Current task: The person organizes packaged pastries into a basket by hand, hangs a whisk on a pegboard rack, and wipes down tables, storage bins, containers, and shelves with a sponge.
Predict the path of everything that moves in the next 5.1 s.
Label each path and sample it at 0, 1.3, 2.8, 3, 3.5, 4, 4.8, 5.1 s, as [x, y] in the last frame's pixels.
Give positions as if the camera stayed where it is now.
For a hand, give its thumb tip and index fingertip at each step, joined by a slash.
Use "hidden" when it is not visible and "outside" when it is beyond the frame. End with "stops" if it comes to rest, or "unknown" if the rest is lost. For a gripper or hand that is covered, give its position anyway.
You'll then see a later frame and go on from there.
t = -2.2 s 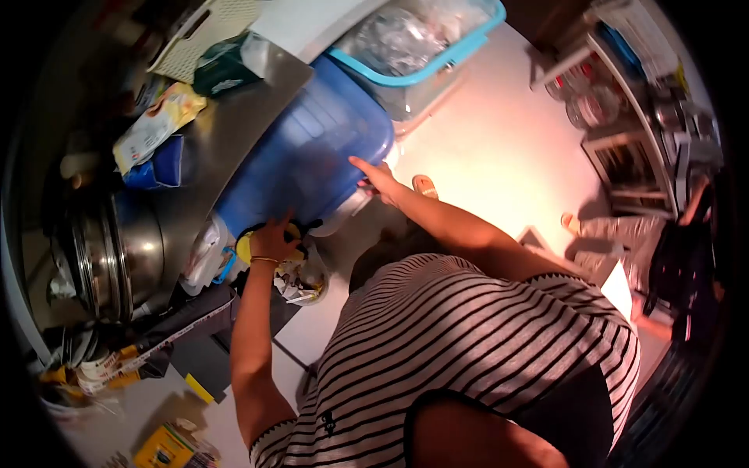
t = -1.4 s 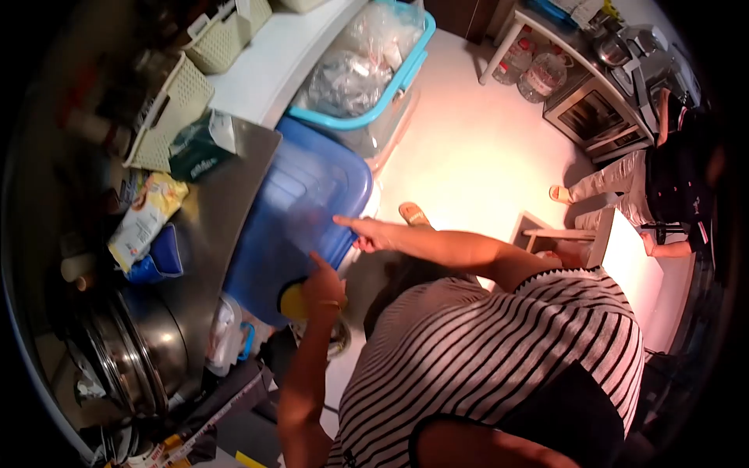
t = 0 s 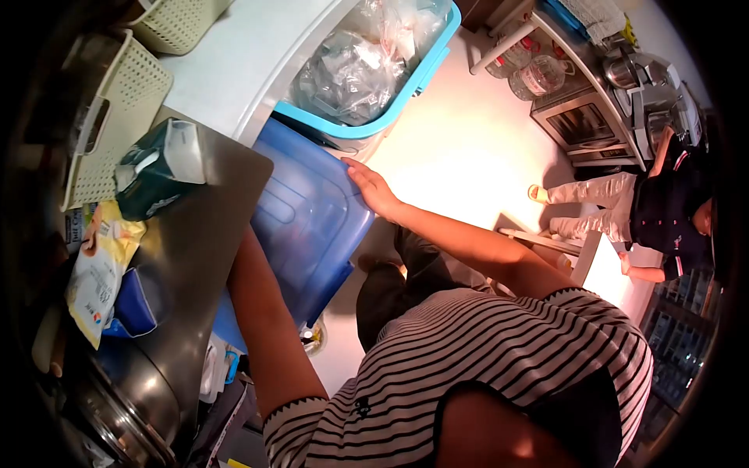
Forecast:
yellow and black cleaning cloth: hidden hidden [269, 44] [288, 4] [201, 71] [356, 27] outside outside
clear lidded container with gray label: hidden outside outside outside outside outside [155, 102] [155, 102]
left hand: [313, 180]/[296, 165] [294, 211]/[276, 193] [290, 42]/[243, 40] outside [224, 57]/[187, 80] [379, 45]/[361, 24] outside outside
right hand: [351, 168]/[344, 161] [325, 187]/[329, 146] [438, 74]/[419, 47] outside outside outside outside outside

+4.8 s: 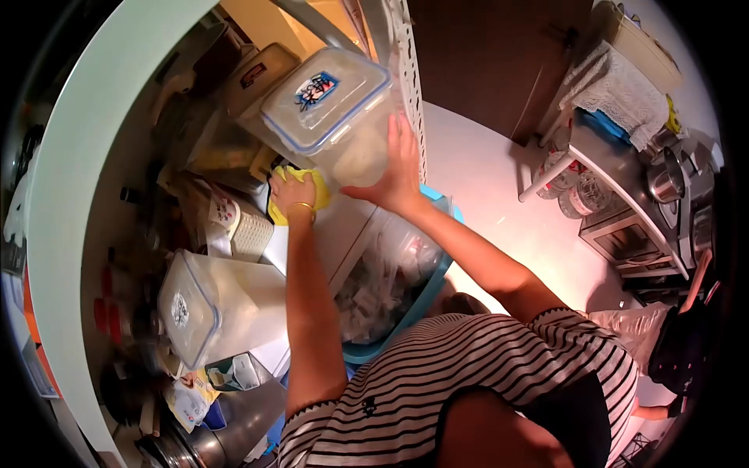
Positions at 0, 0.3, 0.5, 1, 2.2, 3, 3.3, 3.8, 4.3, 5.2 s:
yellow and black cleaning cloth: [298, 192] [324, 233] [336, 284] [384, 178] [467, 161] [335, 111] [275, 98] [376, 188] [352, 182] [425, 225]
clear lidded container with colorful label: [337, 121] [319, 129] [274, 186] [244, 188] [230, 206] [230, 206] hidden hidden hidden hidden
left hand: [305, 172]/[281, 170] [340, 225]/[321, 207] [358, 279]/[338, 258] [396, 175]/[368, 159] [472, 177]/[460, 163] [439, 204]/[432, 199] [441, 168]/[435, 166] [481, 187]/[479, 190] [443, 222]/[443, 227] [438, 227]/[440, 233]
right hand: [349, 186]/[398, 113] [334, 198]/[376, 126] [312, 241]/[332, 163] [294, 222]/[304, 148] [476, 162]/[474, 128] [341, 105]/[339, 109] [284, 95]/[288, 98] [391, 182]/[389, 184] [360, 182]/[360, 181] [422, 228]/[424, 231]

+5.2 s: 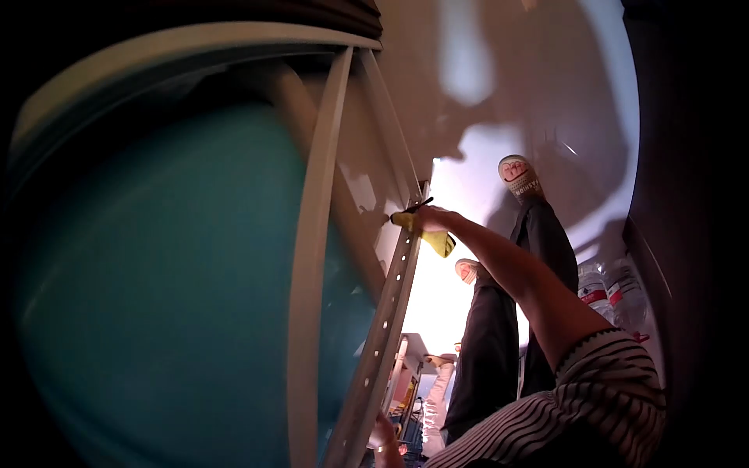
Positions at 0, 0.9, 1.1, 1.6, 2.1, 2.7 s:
yellow and black cleaning cloth: [424, 228] [364, 282] [367, 161] [299, 195] [336, 253] [377, 387]
left hand: [375, 400]/[373, 399] [411, 401]/[411, 393] [420, 398]/[419, 390] [428, 398]/[428, 389] [435, 398]/[436, 389] [424, 393]/[425, 384]
right hand: [414, 236]/[416, 230] [362, 304]/[352, 266] [354, 175]/[357, 156] [313, 236]/[314, 206] [346, 280]/[337, 251] [376, 395]/[359, 383]

